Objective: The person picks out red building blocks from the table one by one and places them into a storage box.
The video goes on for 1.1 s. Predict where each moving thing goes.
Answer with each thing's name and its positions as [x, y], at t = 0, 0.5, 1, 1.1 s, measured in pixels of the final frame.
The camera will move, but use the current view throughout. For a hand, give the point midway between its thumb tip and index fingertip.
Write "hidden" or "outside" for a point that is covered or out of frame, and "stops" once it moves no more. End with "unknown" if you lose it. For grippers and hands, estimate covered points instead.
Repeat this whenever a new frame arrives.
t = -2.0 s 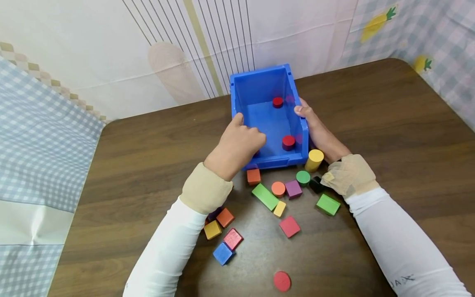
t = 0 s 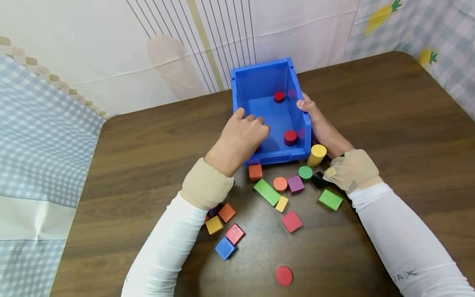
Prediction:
left hand: [262, 138] [271, 138] [273, 144] [276, 147]

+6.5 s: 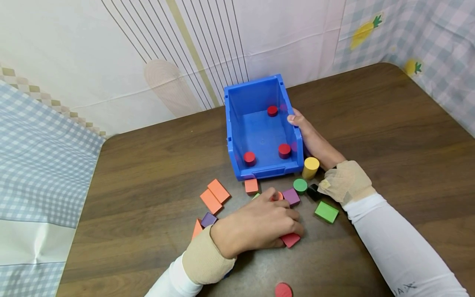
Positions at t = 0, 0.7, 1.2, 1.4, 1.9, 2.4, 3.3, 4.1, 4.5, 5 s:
red cube block: [291, 240] [291, 237] [292, 237] [292, 236] [294, 230] [289, 217] [284, 204] [279, 193] [277, 190] [273, 182]
left hand: [290, 239] [290, 238] [291, 236] [291, 235] [296, 231] [295, 218] [291, 206] [285, 196] [283, 193] [277, 184]

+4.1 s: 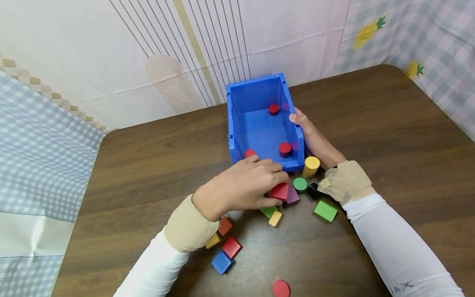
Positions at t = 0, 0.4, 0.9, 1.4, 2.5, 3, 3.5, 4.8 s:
red cube block: [280, 191] [278, 188] [274, 180] [271, 173] [265, 156] [264, 146] [262, 141] [259, 129]
left hand: [285, 195] [284, 192] [278, 182] [276, 175] [271, 158] [269, 150] [267, 145] [263, 133]

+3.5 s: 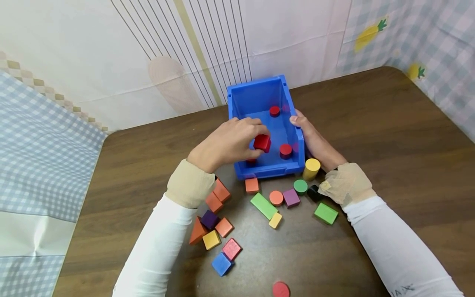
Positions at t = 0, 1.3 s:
red cube block: [262, 143] [259, 130]
left hand: [267, 147] [264, 134]

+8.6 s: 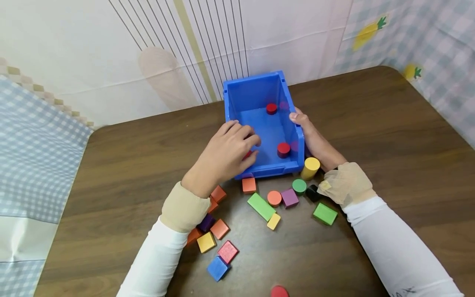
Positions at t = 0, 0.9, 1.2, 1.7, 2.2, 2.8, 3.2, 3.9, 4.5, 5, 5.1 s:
left hand: [259, 149] [257, 164] [258, 168] [257, 175] [256, 185] [250, 194] [254, 209] [257, 232] [248, 241] [241, 245] [239, 244]

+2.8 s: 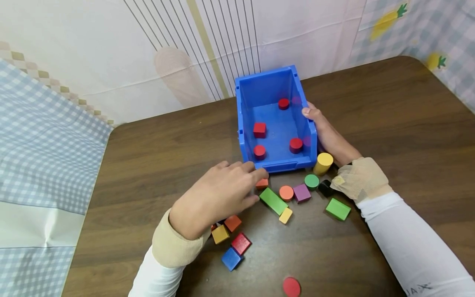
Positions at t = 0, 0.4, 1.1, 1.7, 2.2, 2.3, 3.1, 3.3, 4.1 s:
left hand: [262, 190] [266, 204] [269, 226] [261, 235] [253, 239] [251, 238] [247, 240] [250, 240] [250, 243]

